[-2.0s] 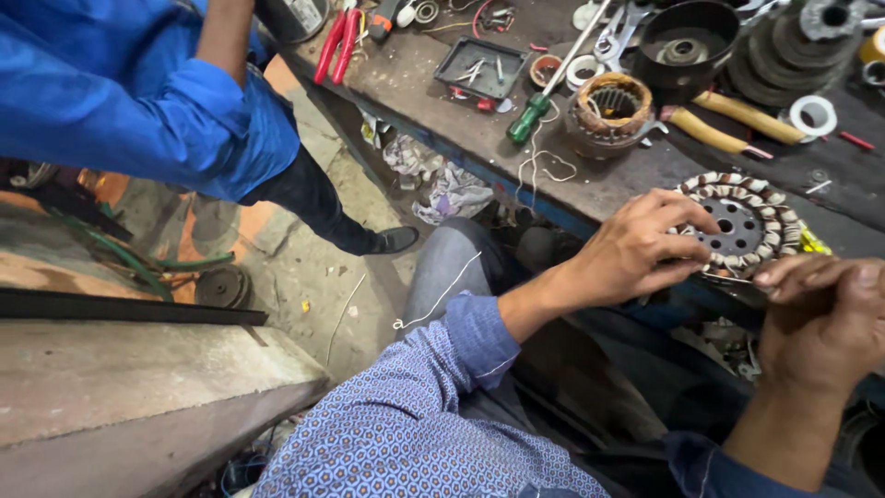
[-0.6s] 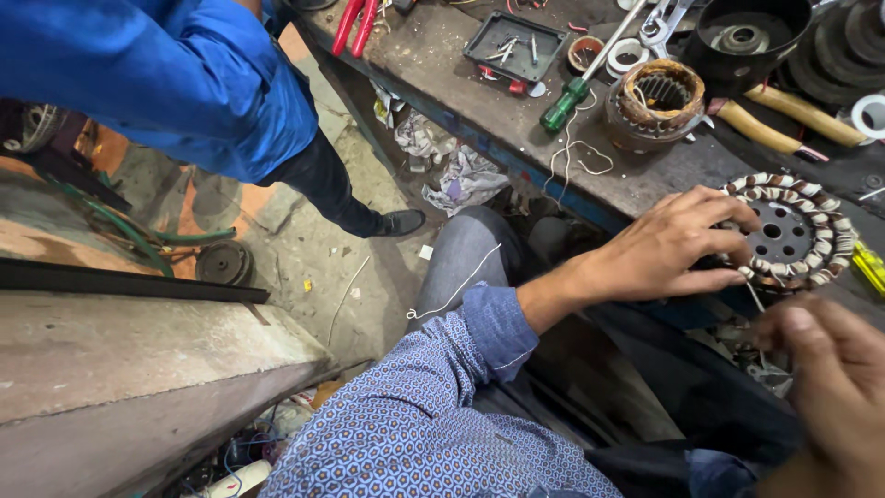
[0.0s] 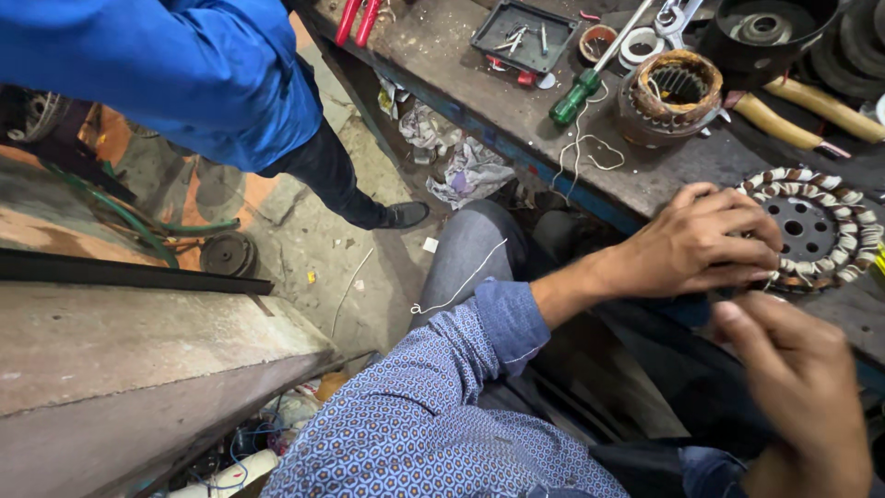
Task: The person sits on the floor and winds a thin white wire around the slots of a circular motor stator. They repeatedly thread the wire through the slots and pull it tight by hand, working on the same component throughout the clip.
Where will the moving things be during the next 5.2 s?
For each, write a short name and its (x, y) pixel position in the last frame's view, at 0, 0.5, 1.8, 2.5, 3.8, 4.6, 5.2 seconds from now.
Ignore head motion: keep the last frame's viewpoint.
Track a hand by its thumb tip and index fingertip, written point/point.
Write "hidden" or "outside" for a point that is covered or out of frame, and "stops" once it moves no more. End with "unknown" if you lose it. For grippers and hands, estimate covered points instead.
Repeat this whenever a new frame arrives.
round motor stator with white-wrapped coils: (796, 228) (842, 237) (849, 237) (818, 225) (836, 238) (849, 238) (837, 239)
thin white winding thread: (808, 302) (838, 306) (827, 275) (836, 274) (808, 279) (840, 314) (802, 312)
left hand: (758, 282)/(768, 265) (782, 284)/(795, 271) (817, 271)/(824, 264) (806, 290)/(825, 276) (780, 284)/(797, 272) (814, 292)/(845, 261) (800, 284)/(825, 271)
right hand: (730, 317)/(727, 330) outside (859, 276)/(870, 269) (852, 285)/(866, 263) (841, 290)/(850, 282) (882, 291)/outside (838, 288)/(848, 283)

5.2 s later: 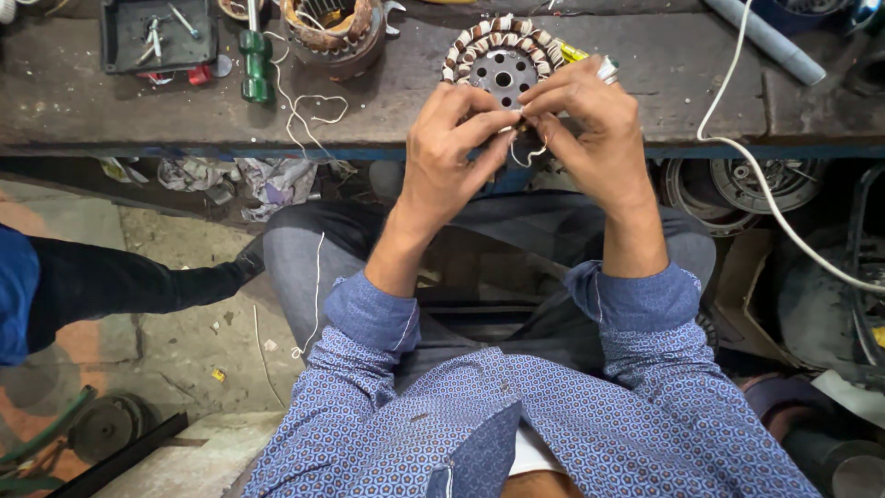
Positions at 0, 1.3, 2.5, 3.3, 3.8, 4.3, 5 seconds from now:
round motor stator with white-wrapped coils: (503, 77) (506, 78) (504, 80) (482, 92) (473, 87) (459, 95) (486, 94)
thin white winding thread: (526, 156) (537, 160) (546, 145) (538, 153) (534, 157) hidden hidden
left hand: (510, 133)/(513, 113) (514, 147)/(518, 127) (487, 127)/(484, 107) (533, 177)/(510, 135) (523, 173)/(529, 151) (500, 166)/(500, 148) (523, 186)/(527, 151)
right hand: (536, 116)/(535, 110) (543, 118)/(538, 115) (541, 110)/(541, 111) (519, 132)/(513, 125) (518, 139)/(527, 127) (533, 141)/(537, 118) (517, 167)/(521, 127)

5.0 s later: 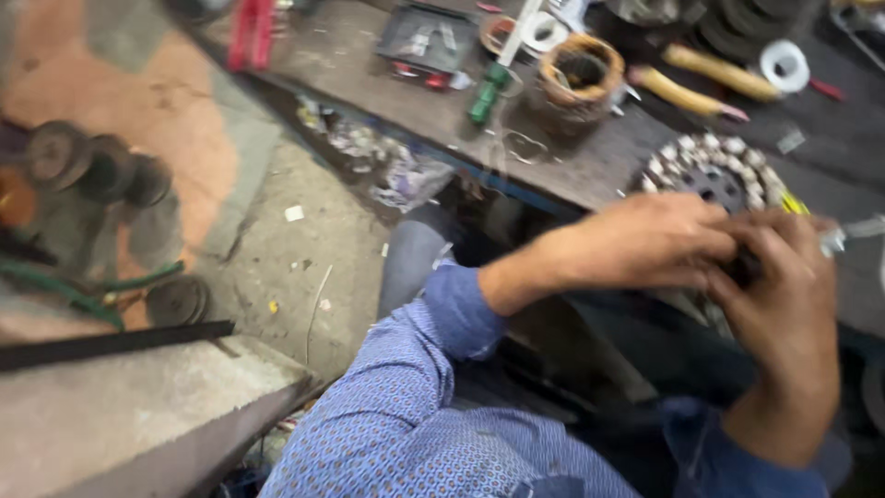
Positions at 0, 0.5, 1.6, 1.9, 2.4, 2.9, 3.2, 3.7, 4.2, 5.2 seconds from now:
round motor stator with white-wrapped coils: (708, 191) (731, 183) (725, 183) (724, 183) (732, 185) (722, 180) (709, 180) (701, 185) (668, 185) (731, 186)
thin copper wire needle: hidden hidden hidden hidden (712, 278) (746, 311) (769, 286) hidden hidden hidden
left hand: (701, 282)/(724, 254) (711, 219)/(734, 210) (705, 237)/(706, 223) (710, 232)/(711, 222) (722, 223)/(753, 188) (686, 231)/(703, 215) (682, 232)/(688, 221) (702, 247)/(700, 219) (703, 267)/(720, 247) (715, 210)/(717, 205)
right hand: (695, 263)/(722, 232) (744, 261)/(786, 208) (715, 263)/(752, 241) (706, 262)/(729, 263) (720, 320)/(725, 309) (774, 365)/(770, 350) (796, 323)/(790, 320) (794, 270)/(762, 239) (759, 282)/(733, 270) (777, 225)/(783, 218)

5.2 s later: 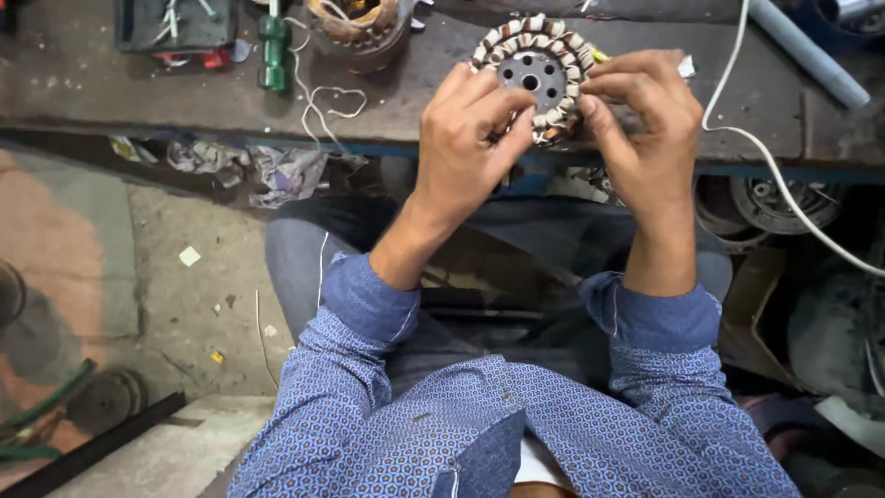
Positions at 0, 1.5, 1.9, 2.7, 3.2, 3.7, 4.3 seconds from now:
round motor stator with white-wrapped coils: (531, 80) (532, 78) (514, 81) (512, 85) (515, 64) (541, 87) (536, 88)
thin white winding thread: hidden hidden hidden hidden hidden (562, 162) (561, 141)
left hand: (529, 111)/(527, 106) (549, 128)/(541, 115) (536, 139)/(532, 117) (524, 134)/(510, 110) (542, 129)/(534, 121) (536, 137)/(536, 125) (546, 134)/(550, 107)
right hand: (593, 102)/(594, 93) (543, 156)/(566, 150) (543, 147)/(566, 144) (546, 161)/(565, 156) (557, 221)/(547, 202) (597, 256)/(602, 245) (635, 170)/(632, 174)

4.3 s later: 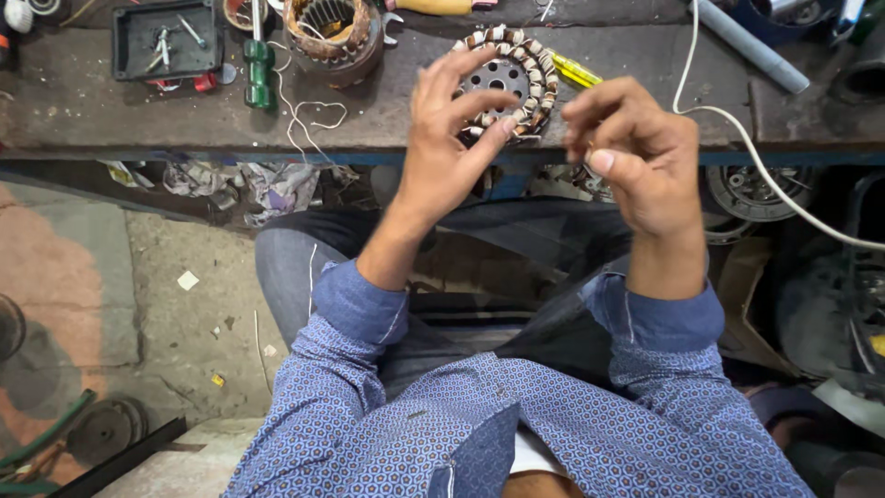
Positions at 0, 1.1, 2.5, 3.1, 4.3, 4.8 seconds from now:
left hand: (511, 130)/(513, 103) (500, 124)/(503, 111) (502, 136)/(513, 120) (514, 126)/(511, 116) (517, 140)/(524, 123) (513, 137)/(523, 127)
right hand: (594, 158)/(594, 163) (560, 107)/(568, 101) (553, 121)/(564, 119) (527, 165)/(551, 146) (569, 158)/(583, 152) (597, 130)/(607, 128)

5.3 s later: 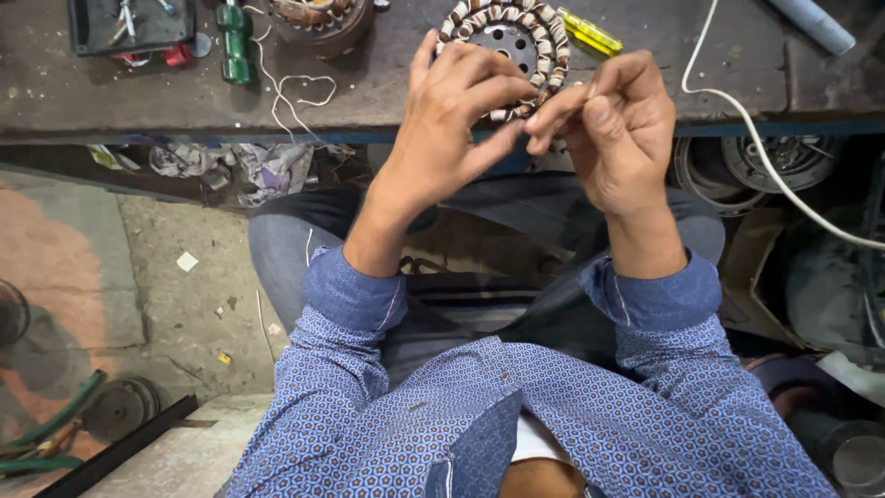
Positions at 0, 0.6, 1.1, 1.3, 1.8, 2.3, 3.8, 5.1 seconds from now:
thin white winding thread: hidden hidden (511, 102) (510, 94) (510, 95) (536, 100) hidden hidden
left hand: (518, 129)/(525, 99) (519, 86)/(521, 77) (509, 74)/(509, 63) (504, 70)/(505, 61) (507, 64)/(507, 50) (523, 110)/(520, 94) (528, 112)/(528, 97) (512, 114)/(507, 98)
right hand: (601, 102)/(599, 99) (556, 98)/(574, 99) (523, 110)/(533, 87) (511, 115)/(522, 100) (516, 109)/(524, 99) (548, 90)/(555, 95) (541, 115)/(566, 109) (511, 135)/(535, 132)

